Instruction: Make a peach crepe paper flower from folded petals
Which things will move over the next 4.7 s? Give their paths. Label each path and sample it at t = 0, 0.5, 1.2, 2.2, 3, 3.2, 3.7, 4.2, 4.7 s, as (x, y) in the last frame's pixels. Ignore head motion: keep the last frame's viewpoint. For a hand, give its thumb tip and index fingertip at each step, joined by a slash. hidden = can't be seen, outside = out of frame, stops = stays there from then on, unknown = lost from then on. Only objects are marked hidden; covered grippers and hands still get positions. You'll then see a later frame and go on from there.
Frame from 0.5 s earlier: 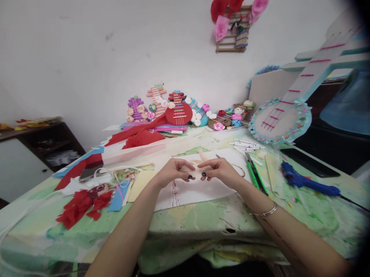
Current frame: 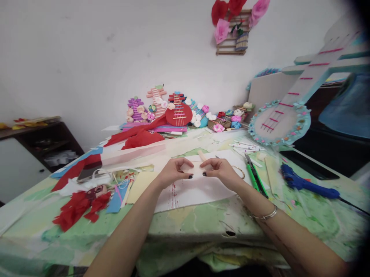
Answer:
folded peach crepe paper piece: (197, 168) (197, 163) (198, 163) (198, 162) stops
left hand: (193, 176)/(192, 168) (194, 172)/(188, 163) (190, 167)/(190, 164) (191, 165)/(189, 162) (192, 165)/(188, 165) (191, 165)/(185, 164) (190, 163)/(176, 161) (192, 164)/(180, 162) (192, 164)/(182, 160)
right hand: (203, 174)/(201, 167) (206, 167)/(205, 160) (207, 164)/(208, 162) (206, 164)/(207, 162) (205, 166)/(207, 165) (205, 165)/(208, 165) (207, 165)/(218, 156) (205, 167)/(210, 155) (206, 167)/(209, 156)

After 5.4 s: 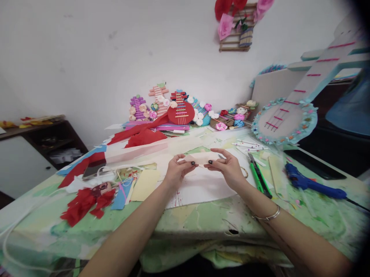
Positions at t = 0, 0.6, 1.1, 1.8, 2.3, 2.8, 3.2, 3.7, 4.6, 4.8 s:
folded peach crepe paper piece: (201, 158) (201, 162) (201, 165) (202, 167) (202, 166) (202, 164) (200, 165) (198, 168) (206, 162) (205, 163)
left hand: (196, 163)/(186, 157) (199, 167)/(192, 161) (197, 161)/(196, 163) (198, 165)/(196, 166) (200, 167)/(197, 168) (196, 166)/(198, 162) (192, 161)/(193, 163) (194, 162)/(187, 156) (207, 166)/(201, 161) (206, 167)/(200, 165)
right hand: (211, 162)/(211, 150) (209, 163)/(208, 156) (208, 165)/(206, 162) (209, 160)/(205, 165) (206, 165)/(204, 167) (212, 165)/(208, 162) (213, 169)/(206, 165) (205, 170)/(202, 171) (210, 163)/(208, 157) (211, 163)/(209, 153)

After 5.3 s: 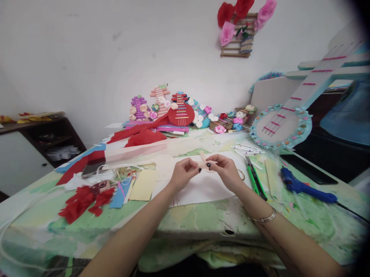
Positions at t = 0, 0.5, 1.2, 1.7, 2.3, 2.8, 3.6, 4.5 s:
left hand: (203, 169)/(197, 170) (203, 170)/(197, 171) (200, 166)/(195, 167) (199, 165)/(195, 163) (197, 167)/(195, 163) (200, 172)/(196, 162) (202, 173)/(202, 172) (191, 166)/(189, 166)
right hand: (208, 165)/(208, 161) (208, 165)/(208, 164) (211, 164)/(212, 163) (212, 163)/(213, 162) (212, 162)/(213, 162) (211, 162)/(213, 162) (203, 172)/(202, 171) (213, 166)/(207, 164)

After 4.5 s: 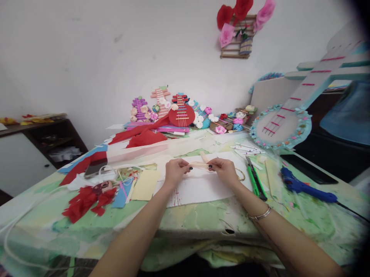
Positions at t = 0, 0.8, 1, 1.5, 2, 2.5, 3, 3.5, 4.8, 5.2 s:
folded peach crepe paper piece: (199, 165) (199, 167) (199, 167) (198, 171) stops
folded peach crepe paper strip: (204, 157) (204, 157) (204, 157) (204, 157) (204, 157) (204, 157) (204, 157) (202, 159) (199, 172) (200, 172)
left hand: (192, 166)/(190, 166) (186, 165)/(187, 165) (187, 168)/(189, 161) (191, 171)/(196, 167) (191, 172)/(194, 170) (189, 172)/(193, 169) (193, 174)/(196, 175) (192, 174)/(193, 174) stops
right hand: (213, 166)/(207, 164) (213, 168)/(209, 167) (213, 168)/(209, 168) (207, 171)/(202, 170) (210, 172)/(203, 169) (210, 173)/(203, 171) (207, 170)/(204, 170) (210, 167)/(203, 164) (207, 174)/(202, 173) (208, 175)/(203, 174)

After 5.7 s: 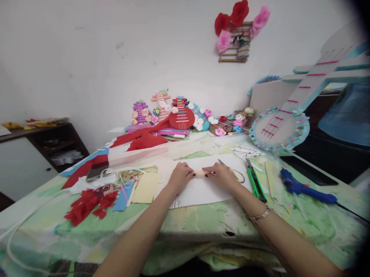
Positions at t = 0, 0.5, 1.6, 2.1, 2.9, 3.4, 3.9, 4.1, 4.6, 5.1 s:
folded peach crepe paper piece: (199, 174) (200, 175) (207, 167) stops
folded peach crepe paper strip: (200, 173) (201, 174) (209, 164) stops
gold-handled scissors: (232, 171) (232, 171) (232, 171) (232, 171) (230, 169) (231, 159) (209, 177) stops
left hand: (194, 173)/(195, 174) (193, 175)/(194, 176) (188, 174)/(186, 169) (189, 175)/(184, 170) (191, 173)/(188, 172) (191, 165)/(190, 165) stops
right hand: (209, 174)/(203, 170) (208, 175)/(202, 172) (233, 236)/(225, 221) unknown

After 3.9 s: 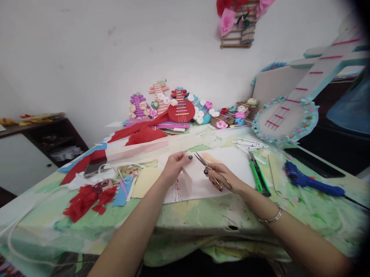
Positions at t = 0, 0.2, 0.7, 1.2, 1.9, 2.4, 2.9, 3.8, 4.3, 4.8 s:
pale peach crepe paper square: (186, 174) (186, 174) (187, 174) (188, 172) (193, 171) (196, 171) (196, 171) (185, 170) stops
left hand: (193, 157)/(192, 159) (193, 157)/(192, 159) (194, 158)/(192, 160) (193, 158)/(193, 159) (194, 159)/(194, 160) (197, 162)/(195, 164) (198, 163)/(196, 164) (189, 154)/(186, 155) (191, 155)/(188, 157) (191, 156)/(189, 157)
right hand: (204, 170)/(208, 176) (203, 172)/(207, 177) (203, 172)/(208, 177) (202, 172)/(207, 178) (203, 173)/(209, 178) (207, 176)/(208, 177) (208, 178)/(208, 178) (207, 173)/(211, 179) stops

